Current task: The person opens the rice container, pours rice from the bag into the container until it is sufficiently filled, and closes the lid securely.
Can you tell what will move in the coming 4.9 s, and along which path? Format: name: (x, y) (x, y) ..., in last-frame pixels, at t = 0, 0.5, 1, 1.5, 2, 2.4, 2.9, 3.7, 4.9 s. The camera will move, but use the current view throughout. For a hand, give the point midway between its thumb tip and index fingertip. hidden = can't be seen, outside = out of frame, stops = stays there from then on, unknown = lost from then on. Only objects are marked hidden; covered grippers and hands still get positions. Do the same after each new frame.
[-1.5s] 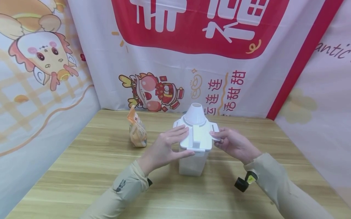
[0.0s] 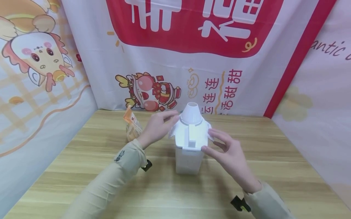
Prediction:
left hand: (176, 114) (178, 116) (178, 116) (177, 117) (173, 119) (174, 119) (172, 120) (169, 121) (168, 133)
right hand: (202, 138) (201, 144) (204, 141) (210, 138) (213, 134) (212, 137) (211, 134) (213, 129) (209, 120)

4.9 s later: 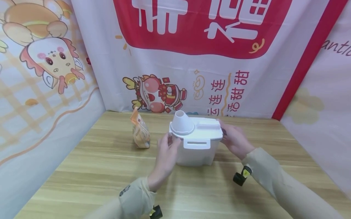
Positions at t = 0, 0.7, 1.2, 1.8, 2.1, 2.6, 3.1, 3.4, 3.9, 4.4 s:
left hand: (174, 134) (167, 132) (167, 128) stops
right hand: (214, 121) (216, 123) (217, 125) (215, 127) stops

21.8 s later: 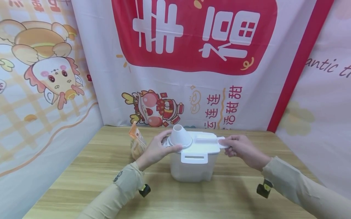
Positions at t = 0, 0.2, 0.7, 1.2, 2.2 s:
left hand: (175, 138) (176, 138) (175, 137) (170, 144) (175, 149)
right hand: (218, 143) (217, 143) (218, 144) (218, 135) (201, 137)

